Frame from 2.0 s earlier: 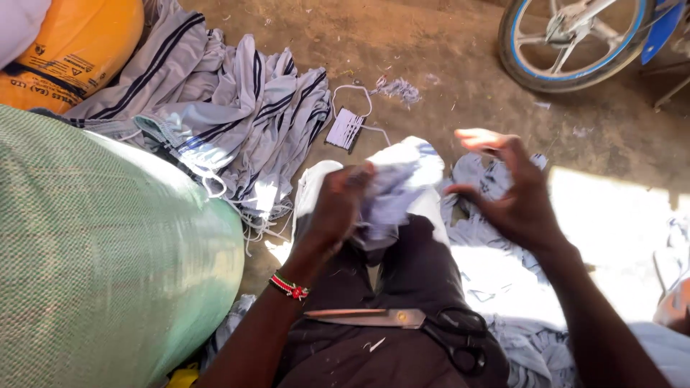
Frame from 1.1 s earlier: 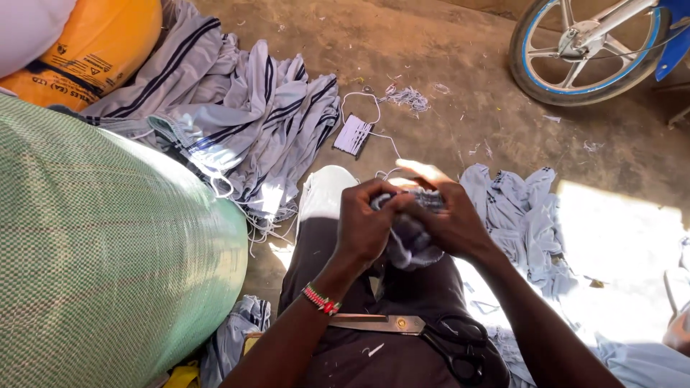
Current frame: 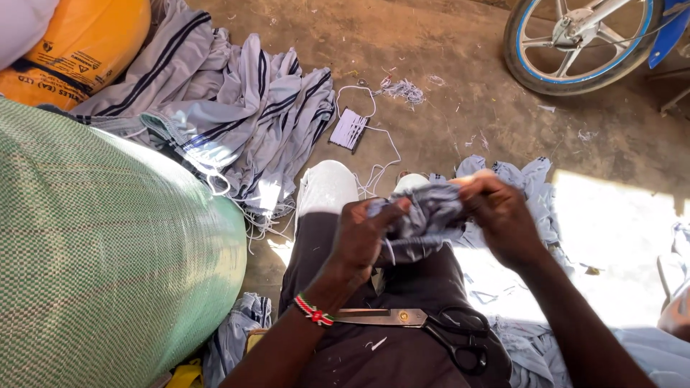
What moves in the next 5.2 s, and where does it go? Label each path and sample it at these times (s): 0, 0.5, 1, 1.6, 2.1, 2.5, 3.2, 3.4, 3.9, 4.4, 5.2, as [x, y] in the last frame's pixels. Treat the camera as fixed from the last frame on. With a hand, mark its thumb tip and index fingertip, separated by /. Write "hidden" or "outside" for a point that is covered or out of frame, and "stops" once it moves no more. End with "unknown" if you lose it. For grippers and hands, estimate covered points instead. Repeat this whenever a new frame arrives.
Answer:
grey shorts with navy stripes: [420, 219] [433, 198] [421, 206] [412, 227] [390, 179] [404, 253] [399, 227] [346, 220] [331, 202] [407, 225] [404, 214]
white drawstring cord: [377, 175] [388, 171] [403, 212] [386, 224] [378, 160] [382, 173] [475, 171] [442, 200] [585, 171] [426, 170] [337, 179]
long metal threading needle: hidden hidden hidden hidden hidden hidden [534, 144] [519, 147] [476, 156] [427, 165] [458, 151]
left hand: [414, 202]/[400, 222] [413, 200]/[419, 239] [411, 176]/[408, 178] [399, 203]/[402, 200] [407, 174]/[399, 168] [428, 180]/[429, 217] [396, 217]/[384, 238] [319, 174]/[314, 190] [266, 167]/[282, 181] [391, 202]/[401, 178] [355, 184]/[352, 185]
right hand: [454, 194]/[456, 205] [498, 162]/[502, 155] [445, 172]/[452, 167] [431, 186]/[429, 199] [412, 187]/[402, 195] [436, 189]/[428, 215] [520, 139]/[527, 146] [498, 168]/[486, 164] [585, 177]/[597, 184] [415, 220]/[430, 207] [430, 190]/[442, 182]

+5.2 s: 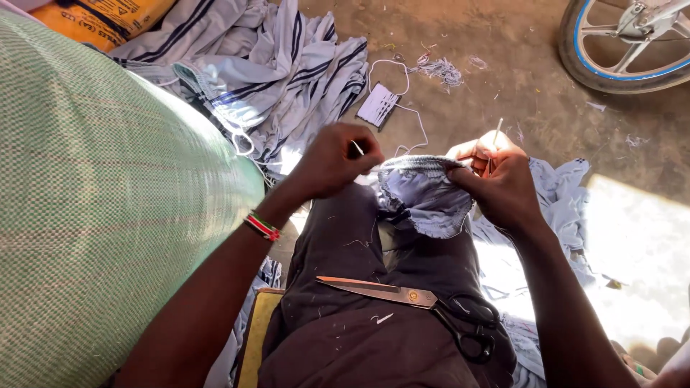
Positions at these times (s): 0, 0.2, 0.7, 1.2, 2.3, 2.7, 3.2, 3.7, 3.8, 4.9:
grey shorts with navy stripes: [423, 196] [423, 200] [424, 201] [419, 208] [422, 197] [520, 248] [442, 187] stops
large black-handled scissors: [414, 296] [414, 296] [414, 296] [414, 296] [414, 296] [414, 296] [418, 298] [464, 271] [431, 256] [390, 259]
white drawstring cord: [359, 149] [402, 155] [391, 161] [409, 144] [358, 186] [444, 229] [413, 199] [347, 233] [327, 203] [436, 234]
long metal threading needle: [496, 135] [492, 132] [498, 139] [476, 145] hidden hidden hidden hidden hidden hidden
left hand: [378, 157]/[374, 157] [390, 171]/[391, 166] [382, 178]/[381, 174] [395, 175]/[396, 159] [339, 150]/[305, 121] [446, 189]/[394, 180] [421, 181]/[418, 205] [321, 215]/[332, 225] [316, 220]/[325, 232] [445, 217]/[445, 210]
right hand: [457, 174]/[472, 167] [445, 177]/[469, 170] [456, 181]/[464, 173] [428, 190]/[467, 177] [507, 247]/[531, 252] outside [482, 348]/[488, 311] [501, 350]/[514, 300] [468, 311]/[473, 279] [432, 256]/[457, 234]

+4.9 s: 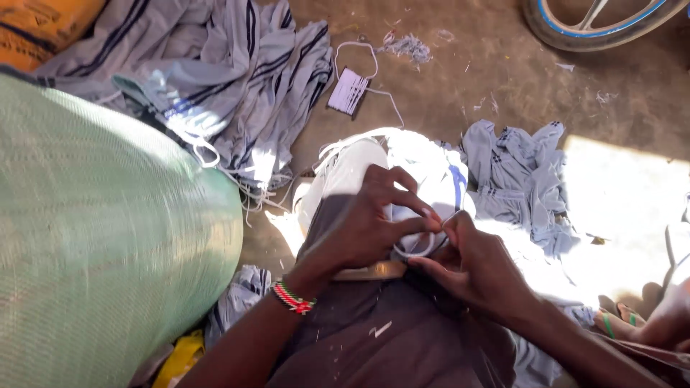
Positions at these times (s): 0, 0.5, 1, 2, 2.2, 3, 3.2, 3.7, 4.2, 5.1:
grey shorts with navy stripes: [431, 178] [431, 187] [289, 6] [247, 71] stops
white drawstring cord: [423, 246] [424, 232] [427, 182] [383, 136] [392, 186] [396, 162] [404, 162] [386, 172] [384, 173] [365, 178]
left hand: [429, 230]/[429, 222] [435, 145]/[432, 138] outside [388, 198]/[389, 196] [361, 195]/[363, 189] [380, 175]/[386, 172] [387, 177]/[386, 177] [385, 179]/[384, 180] [380, 176]/[380, 179] [345, 200]/[348, 187]
right hand: [421, 268]/[444, 241] [446, 208]/[427, 219] [429, 191]/[423, 192] [395, 136]/[376, 151] [438, 126]/[442, 135] [387, 161]/[388, 157] [390, 162]/[394, 161] [385, 167]/[386, 168] [390, 169]/[384, 166] [384, 168]/[380, 168]

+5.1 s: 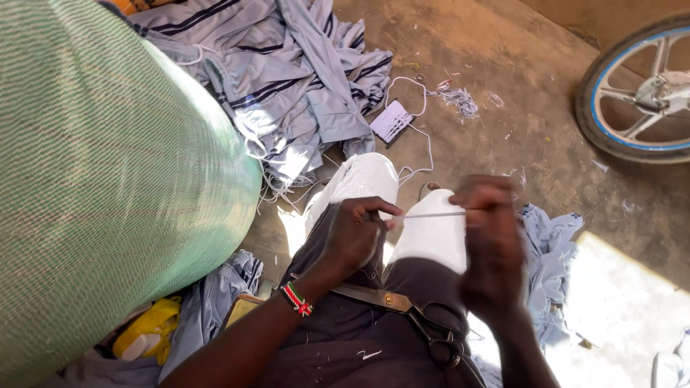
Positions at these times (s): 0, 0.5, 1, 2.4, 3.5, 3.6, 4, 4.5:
white drawstring cord: [429, 216] [340, 243] [412, 161] [499, 168] [604, 179] [610, 171] [499, 178] [486, 177]
grey shorts with navy stripes: hidden hidden [193, 369] [431, 140] [471, 227] [479, 245] [474, 252] [460, 265]
left hand: [393, 228]/[400, 217] [326, 253]/[328, 225] [215, 360]/[193, 359] [426, 118]/[415, 123] [405, 191]/[426, 177] [438, 225]/[468, 197] [454, 247]/[505, 220] [472, 258]/[504, 223]
right hand: [470, 217]/[457, 214] [359, 227]/[369, 245] [437, 145]/[438, 156] [454, 239]/[480, 195] [557, 231]/[556, 269] [545, 210]/[582, 236] [567, 245]/[569, 284] [513, 231]/[520, 243]

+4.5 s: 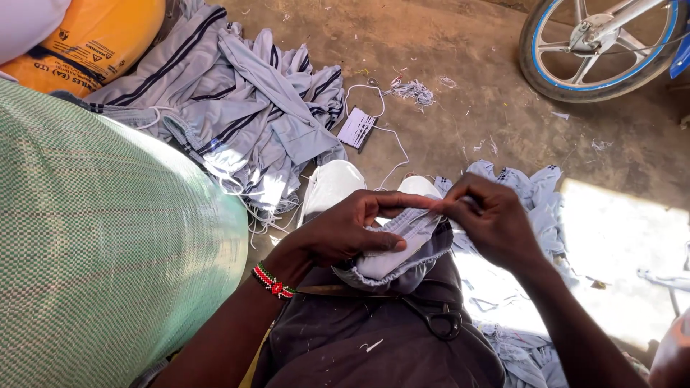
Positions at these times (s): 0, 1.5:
grey shorts with navy stripes: [399, 250] [404, 226]
left hand: [403, 241]/[426, 201] [375, 214]/[390, 202]

